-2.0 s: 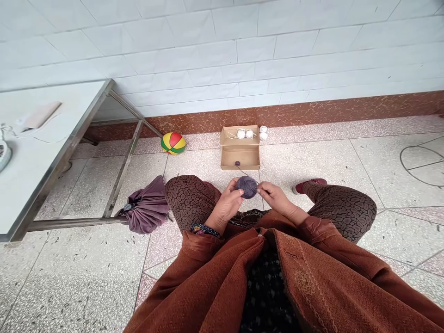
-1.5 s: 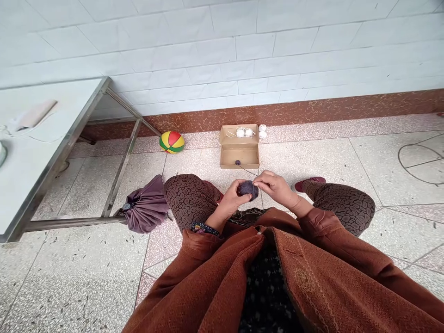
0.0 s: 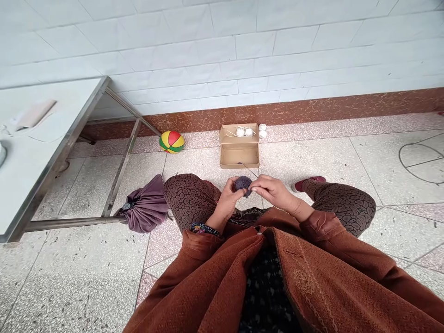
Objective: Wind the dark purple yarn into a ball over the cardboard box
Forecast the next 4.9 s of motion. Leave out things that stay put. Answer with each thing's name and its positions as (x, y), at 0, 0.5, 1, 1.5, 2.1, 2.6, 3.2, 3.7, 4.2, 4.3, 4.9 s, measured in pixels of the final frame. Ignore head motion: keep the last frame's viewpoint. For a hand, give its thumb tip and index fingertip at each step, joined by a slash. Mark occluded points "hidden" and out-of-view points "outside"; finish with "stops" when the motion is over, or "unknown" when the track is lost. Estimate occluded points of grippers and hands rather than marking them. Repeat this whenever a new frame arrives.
large dark purple yarn ball: (243, 186) (260, 203) (248, 190) (244, 188) (239, 159) (243, 149) (247, 160) (236, 150) (245, 154) (241, 152) (247, 167)
left hand: (247, 190)/(242, 180) (260, 211)/(263, 194) (247, 192)/(248, 180) (250, 194)/(246, 180) (241, 162)/(241, 153) (240, 151)/(246, 141) (247, 162)/(248, 151) (237, 150)/(237, 143) (243, 156)/(246, 147) (242, 153)/(244, 147) (247, 168)/(251, 158)

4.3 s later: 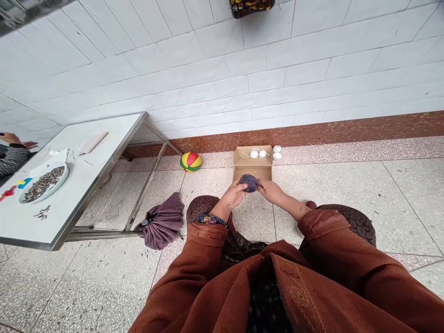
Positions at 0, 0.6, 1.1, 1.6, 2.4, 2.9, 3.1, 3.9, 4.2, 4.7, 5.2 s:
large dark purple yarn ball: (248, 183) (254, 200) (238, 181) (245, 184) (249, 183) (248, 183) (248, 185) (245, 184) (251, 189) (252, 188) (250, 192)
left hand: (249, 186)/(252, 177) (254, 202)/(259, 189) (236, 180)/(238, 174) (251, 182)/(249, 178) (246, 184)/(252, 173) (248, 185)/(248, 177) (252, 189)/(249, 178) (251, 188)/(246, 177) (256, 195)/(252, 185) (251, 193)/(255, 180) (254, 200)/(253, 184)
right hand: (255, 186)/(254, 188) (254, 186)/(257, 190) (248, 196)/(248, 199) (244, 190)/(243, 195) (257, 182)/(257, 185) (257, 192)/(258, 196) (253, 200)/(254, 203) (252, 196)/(250, 199) (254, 188)/(254, 191) (258, 185)/(257, 189) (252, 192)/(253, 195)

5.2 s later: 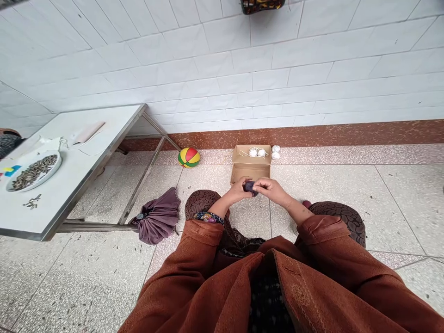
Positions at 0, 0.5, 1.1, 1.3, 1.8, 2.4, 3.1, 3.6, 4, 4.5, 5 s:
large dark purple yarn ball: (250, 188) (248, 181) (257, 190) (247, 181) (255, 193) (244, 183) (244, 185) (249, 184) (248, 186) (242, 179) (253, 192)
left hand: (254, 196)/(254, 180) (250, 186)/(250, 174) (254, 196)/(257, 176) (250, 185)/(249, 172) (254, 199)/(257, 179) (249, 188)/(246, 178) (248, 189)/(247, 179) (249, 187)/(251, 175) (251, 194)/(249, 176) (244, 182)/(244, 172) (252, 199)/(255, 179)
right hand: (253, 188)/(253, 190) (254, 188)/(254, 191) (258, 182)/(257, 185) (252, 191)/(252, 194) (259, 179)/(259, 182) (251, 190)/(251, 193) (251, 193)/(251, 195) (253, 192)/(252, 194) (252, 188)/(252, 191) (247, 196)/(249, 200) (255, 180)/(256, 183)

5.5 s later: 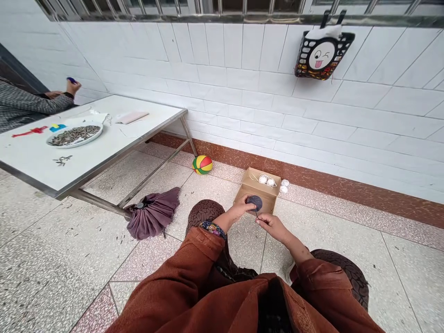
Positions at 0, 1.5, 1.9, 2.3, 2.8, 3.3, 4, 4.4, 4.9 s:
large dark purple yarn ball: (254, 203) (263, 218) (253, 208) (263, 222) (254, 210) (259, 212) (263, 224) (254, 207) (264, 220)
left hand: (257, 207)/(257, 198) (259, 222)/(266, 206) (256, 215)/(256, 203) (260, 224)/(267, 208) (257, 218)/(257, 206) (258, 217)/(265, 203) (260, 225)/(267, 208) (256, 210)/(257, 201) (260, 225)/(268, 206)
right hand: (256, 221)/(257, 225) (266, 210)/(265, 215) (257, 224)/(256, 227) (267, 208)/(265, 214) (258, 223)/(257, 226) (265, 211)/(264, 217) (266, 211)/(264, 215) (258, 221)/(258, 225) (267, 211)/(265, 216)

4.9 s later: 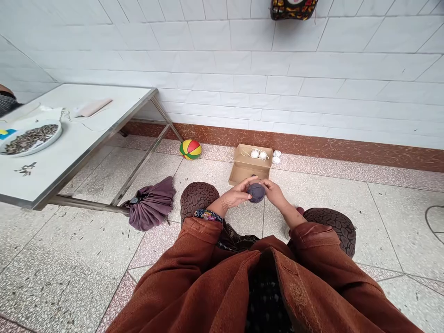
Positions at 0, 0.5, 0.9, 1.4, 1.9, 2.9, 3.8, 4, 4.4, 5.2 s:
large dark purple yarn ball: (256, 192) (246, 186) (255, 191) (246, 188) (247, 182) (248, 166) (253, 174) (260, 176) (248, 165) (252, 169)
left hand: (252, 198)/(258, 178) (249, 192)/(248, 178) (254, 198)/(258, 181) (250, 194)/(249, 181) (248, 185)/(249, 176) (252, 165)/(251, 160) (255, 182)/(257, 164) (256, 181)/(263, 160) (251, 170)/(249, 158) (254, 171)/(255, 163)
right hand: (259, 183)/(258, 189) (253, 194)/(252, 197) (260, 183)/(260, 188) (250, 197)/(251, 200) (254, 190)/(255, 194) (257, 172)/(257, 175) (259, 172)/(258, 176) (261, 163)/(262, 168) (252, 180)/(254, 184) (258, 177)/(256, 180)

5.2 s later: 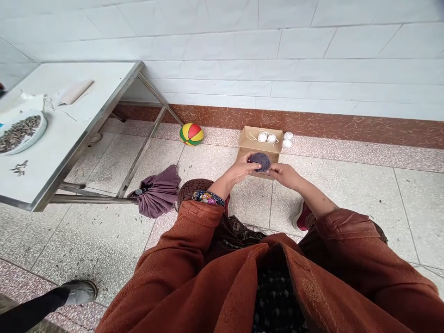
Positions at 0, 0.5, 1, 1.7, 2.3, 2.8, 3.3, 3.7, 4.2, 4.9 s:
large dark purple yarn ball: (259, 163) (268, 179) (258, 171) (257, 162) (266, 161) (264, 165) (259, 150) (266, 169) (260, 151) (263, 151)
left hand: (261, 167)/(262, 155) (265, 185)/(273, 161) (262, 178)/(260, 166) (260, 165)/(259, 156) (264, 167)/(271, 151) (266, 171)/(270, 152) (262, 153)/(262, 144) (266, 175)/(272, 154) (262, 154)/(263, 143) (262, 155)/(266, 144)
right hand: (266, 172)/(264, 175) (269, 165)/(270, 169) (264, 182)/(263, 186) (265, 176)/(265, 180) (270, 158)/(269, 163) (272, 155)/(271, 159) (265, 164)/(268, 169) (273, 155)/(274, 158) (265, 166)/(265, 170) (267, 162)/(268, 167)

